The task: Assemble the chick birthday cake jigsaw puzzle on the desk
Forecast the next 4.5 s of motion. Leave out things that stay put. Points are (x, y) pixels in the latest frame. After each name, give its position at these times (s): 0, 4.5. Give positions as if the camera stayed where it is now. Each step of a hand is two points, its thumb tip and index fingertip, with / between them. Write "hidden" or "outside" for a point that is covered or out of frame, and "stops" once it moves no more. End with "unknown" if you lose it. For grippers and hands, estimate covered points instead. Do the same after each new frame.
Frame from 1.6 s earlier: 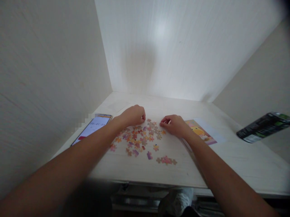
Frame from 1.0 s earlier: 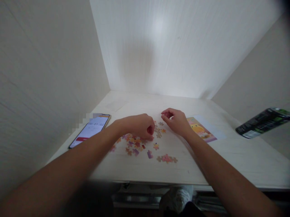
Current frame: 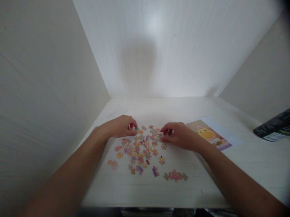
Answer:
left hand: (136, 134)/(136, 130) (165, 185)/(173, 176)

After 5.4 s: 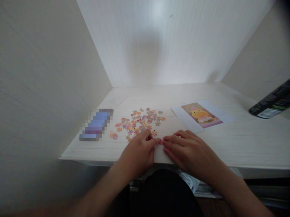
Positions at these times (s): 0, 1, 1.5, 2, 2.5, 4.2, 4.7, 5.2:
joined strip of pink and tan puzzle pieces: (162, 142) (164, 142) (164, 143) (163, 143) (162, 143) (167, 138) stops
pink puzzle piece: hidden hidden hidden hidden hidden (119, 120) (120, 119) (113, 117)
left hand: (154, 146)/(163, 143) (161, 147)/(164, 139) (160, 153)/(166, 149) (160, 153)/(164, 150) (159, 152)/(162, 151) unknown
right hand: (168, 150)/(163, 148) (173, 150)/(169, 149) (169, 150)/(166, 150) (168, 152)/(164, 151) (167, 154)/(160, 151) (128, 120)/(128, 117) (125, 120)/(122, 119) (121, 119)/(121, 118)

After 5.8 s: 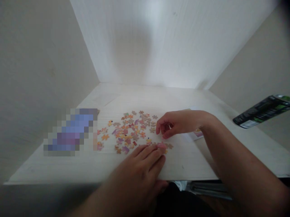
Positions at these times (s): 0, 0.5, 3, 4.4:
pink puzzle piece: (162, 135) (162, 143) stops
left hand: (167, 184)/(168, 160) (164, 187)/(169, 161) outside/(130, 197) (109, 155)/(110, 143)
right hand: (165, 137)/(159, 136) (164, 143)/(162, 142) (159, 107)/(154, 106) (156, 120)/(153, 119)

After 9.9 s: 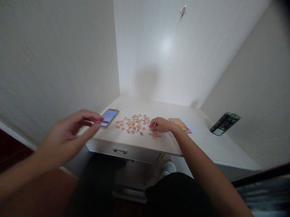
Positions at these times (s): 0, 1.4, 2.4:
orange-yellow puzzle piece: (151, 128) (150, 132) (153, 135)
left hand: (98, 125)/(100, 117) (146, 139)/(150, 137) (148, 146)/(153, 138)
right hand: (153, 130)/(151, 129) (153, 131)/(151, 131) (157, 137)/(154, 135)

